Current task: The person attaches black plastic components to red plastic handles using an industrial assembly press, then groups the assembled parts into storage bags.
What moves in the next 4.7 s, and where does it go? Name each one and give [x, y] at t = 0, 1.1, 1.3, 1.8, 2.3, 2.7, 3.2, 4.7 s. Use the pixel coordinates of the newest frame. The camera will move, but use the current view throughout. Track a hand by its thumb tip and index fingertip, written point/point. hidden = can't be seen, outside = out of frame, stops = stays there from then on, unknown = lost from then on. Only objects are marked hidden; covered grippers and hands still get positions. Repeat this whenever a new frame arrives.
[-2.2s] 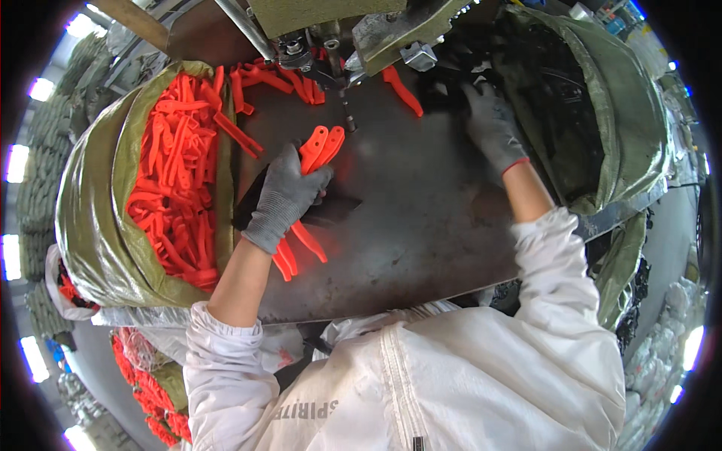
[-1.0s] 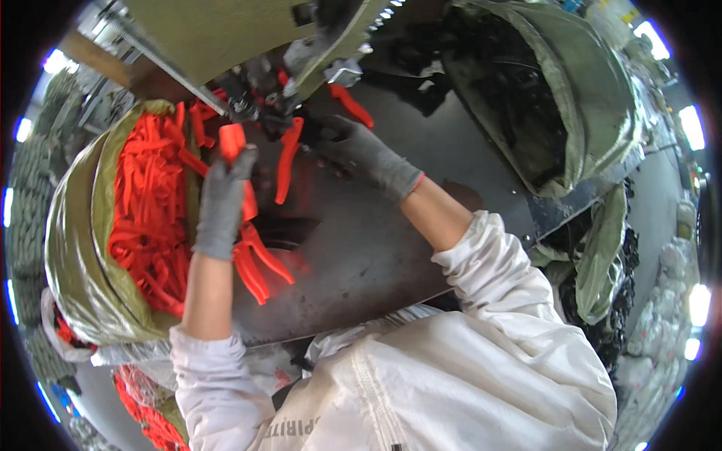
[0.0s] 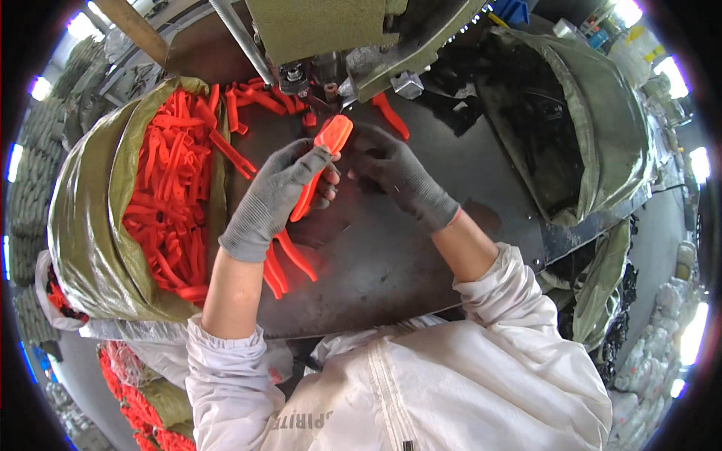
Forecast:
red plastic handle: [317, 167] [322, 155] [320, 159] [321, 166] [301, 193] [287, 215] stops
red plastic handle: [232, 154] [232, 154] [232, 154] [238, 138] [354, 149] [313, 151] [307, 158] [330, 157]
black plastic component: [344, 169] [345, 196] stops
black plastic component: hidden [351, 126] [348, 131] [347, 137] [371, 157] hidden hidden [296, 180]
black plastic component: hidden hidden hidden hidden hidden hidden [487, 147] [361, 132]
left hand: [326, 143]/[338, 158] [332, 130]/[342, 144] [302, 131]/[302, 134] [229, 155]/[231, 134] [358, 166]/[347, 145] [320, 156]/[323, 161] [311, 144]/[320, 151] [201, 153]/[195, 149]
right hand: [359, 156]/[353, 129] [368, 149]/[361, 116] [363, 156]/[356, 126] [363, 158]/[356, 128] [357, 162]/[353, 131] [529, 130]/[535, 113] [489, 137]/[495, 131] [368, 151]/[361, 132]

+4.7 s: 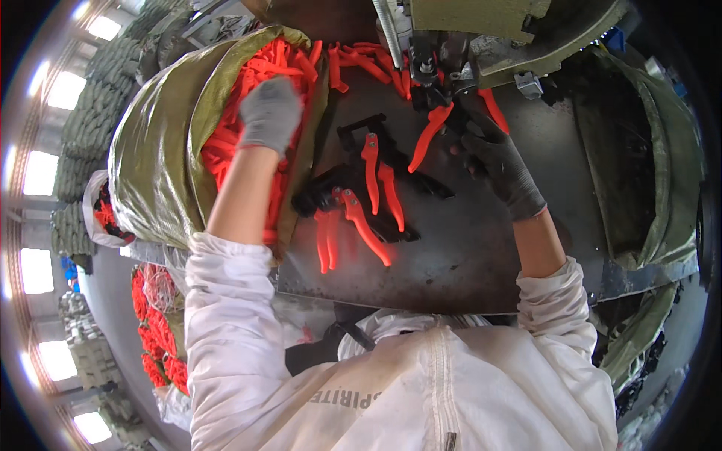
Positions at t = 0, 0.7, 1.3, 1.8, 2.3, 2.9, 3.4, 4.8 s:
red plastic handle: [428, 136] [426, 147] [388, 197] stops
red plastic handle: hidden [356, 125] [426, 121] [436, 127] [431, 133] [431, 144] [414, 179] [414, 179]
red plastic handle: hidden hidden hidden hidden hidden [319, 81] [434, 140] [424, 137]
black plastic component: [459, 120] [449, 126] [407, 185] [407, 185] [407, 185] [407, 185] hidden hidden
black plastic component: hidden hidden [560, 97] [460, 109] [457, 116] [448, 127] [418, 179] [418, 179]
left hand: [288, 107]/[282, 103] [350, 121]/[365, 100] [420, 138]/[419, 139] [432, 110]/[435, 120] [352, 69]/[342, 66] [317, 93]/[312, 83] [446, 134]/[446, 141] [373, 84]/[363, 83]
right hand: [463, 139]/[457, 119] [456, 149]/[451, 135] [572, 91]/[565, 73] [474, 123]/[470, 97] [460, 134]/[456, 112] [456, 144]/[453, 121] [538, 139]/[543, 130] [457, 143]/[456, 117]

